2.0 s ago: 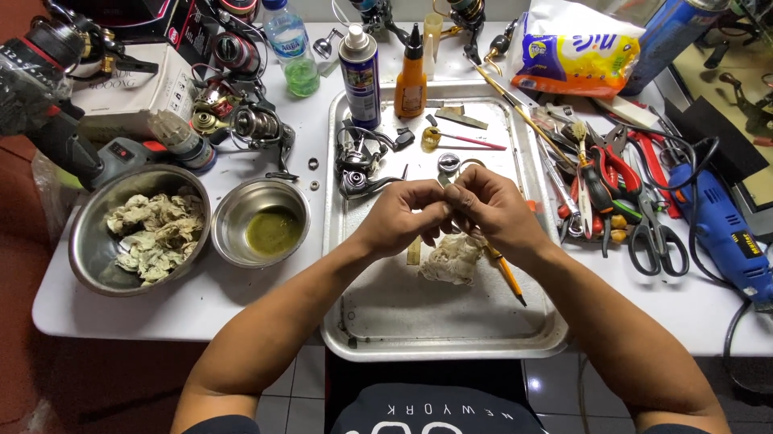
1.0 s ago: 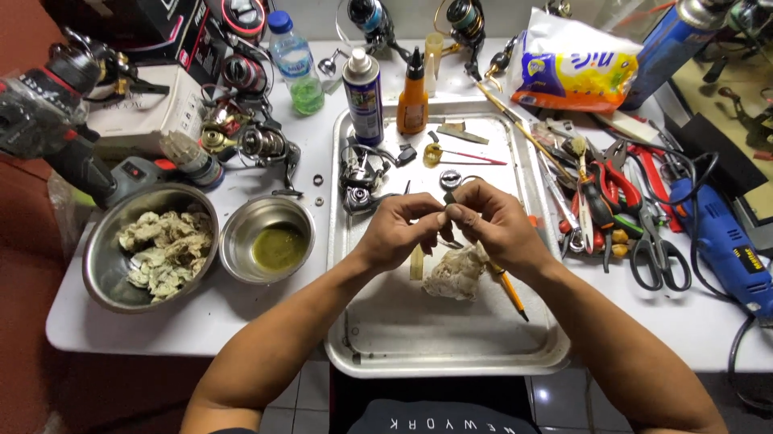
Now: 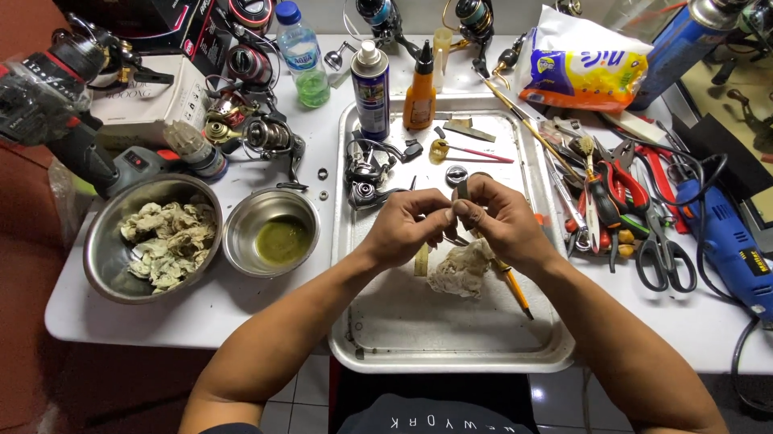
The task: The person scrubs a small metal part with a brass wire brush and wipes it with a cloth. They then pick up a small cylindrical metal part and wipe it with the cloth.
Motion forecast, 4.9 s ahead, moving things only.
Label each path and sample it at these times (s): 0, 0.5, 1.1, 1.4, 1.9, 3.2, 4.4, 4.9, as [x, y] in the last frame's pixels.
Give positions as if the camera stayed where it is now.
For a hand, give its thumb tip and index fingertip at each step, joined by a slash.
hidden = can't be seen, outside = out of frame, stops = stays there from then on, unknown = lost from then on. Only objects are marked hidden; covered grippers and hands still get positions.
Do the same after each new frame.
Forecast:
small grey sandpaper strip: [463, 192] [460, 201] [477, 186] [450, 200] [452, 213] [456, 202] [456, 209] [453, 214]
left hand: [456, 212]/[461, 218] [457, 222]/[462, 227] [448, 210]/[451, 221] [456, 227]/[458, 235] [449, 222]/[450, 231] [453, 211]/[448, 219] [452, 214]/[451, 221] [458, 223]/[459, 229]
right hand: [449, 204]/[456, 213] [473, 190]/[472, 209] [476, 197]/[474, 226] [456, 206]/[464, 236] [453, 218]/[456, 233] [458, 202]/[459, 221] [459, 204]/[459, 230] [458, 208]/[460, 237]

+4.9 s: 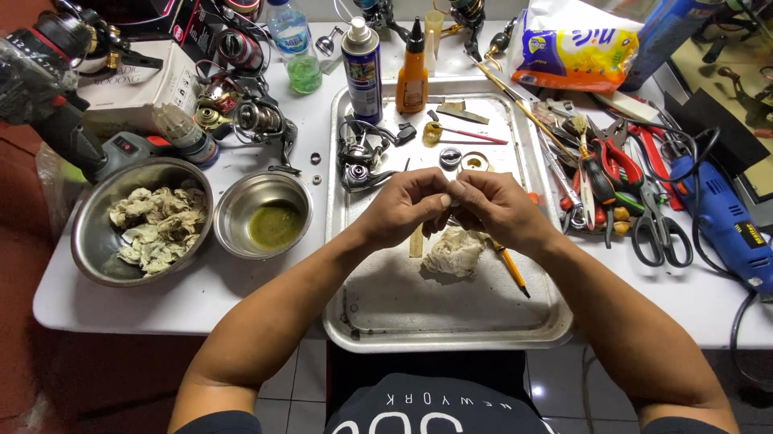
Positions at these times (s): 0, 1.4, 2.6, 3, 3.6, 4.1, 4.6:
small grey sandpaper strip: [448, 188] [449, 187] [449, 183] [465, 173] [455, 180] [444, 193] [446, 192]
left hand: [453, 197]/[454, 204] [449, 192]/[450, 197] [444, 188]/[443, 193] [444, 185]/[441, 192] [450, 193]/[450, 196] [451, 211]/[451, 213] [452, 210]/[451, 211]
right hand: [452, 182]/[455, 212] [454, 185]/[458, 179] [455, 180]/[456, 197] [464, 171]/[455, 164] [457, 177]/[456, 186] [451, 197]/[456, 212] [453, 195]/[456, 210]

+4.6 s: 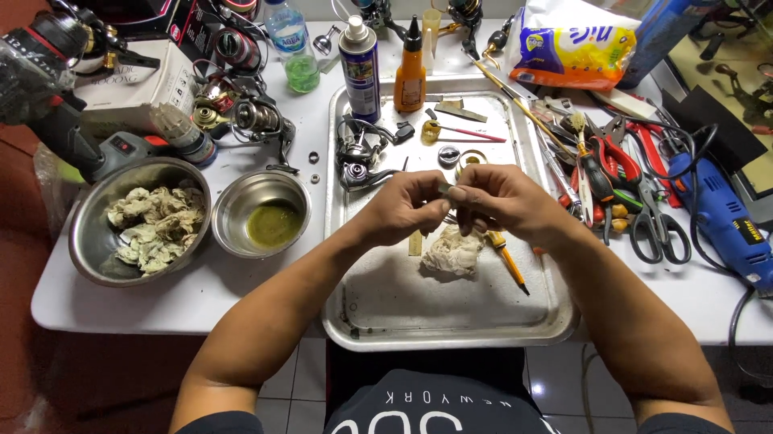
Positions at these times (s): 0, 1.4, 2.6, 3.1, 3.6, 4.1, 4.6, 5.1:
left hand: [450, 208]/[450, 209] [449, 206]/[447, 208] [446, 198]/[444, 205] [448, 191]/[447, 196] [449, 191]/[449, 195] [452, 207]/[451, 207] [449, 212]/[454, 211] [451, 216]/[457, 212]

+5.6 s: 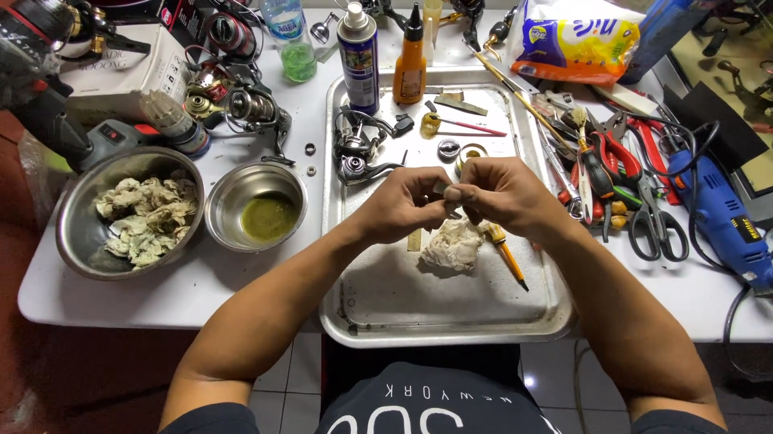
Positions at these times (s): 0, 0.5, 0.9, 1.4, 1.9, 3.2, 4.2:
small grey sandpaper strip: [444, 192] [443, 199] [452, 192] [461, 179] [436, 194] [439, 170] [441, 162]
left hand: [452, 209]/[454, 207] [451, 212]/[456, 211] [451, 205]/[451, 204] [446, 191]/[444, 193] [452, 210]/[458, 207] [454, 193]/[458, 190] [455, 189]/[458, 190]
right hand: [442, 192]/[461, 206] [442, 201]/[463, 210] [452, 195]/[456, 202] [466, 179]/[461, 169] [449, 199]/[455, 210] [448, 178]/[456, 197] [450, 169]/[457, 191]

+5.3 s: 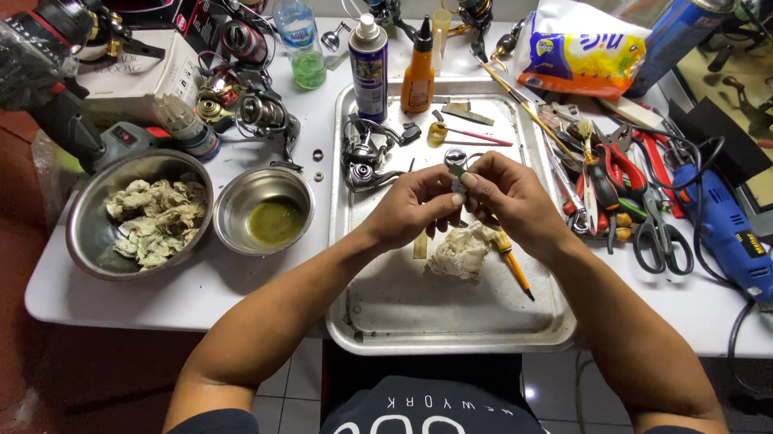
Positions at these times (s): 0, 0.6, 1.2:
right hand: [465, 177]/[464, 185] [462, 179]/[469, 194] [465, 187]/[472, 203]

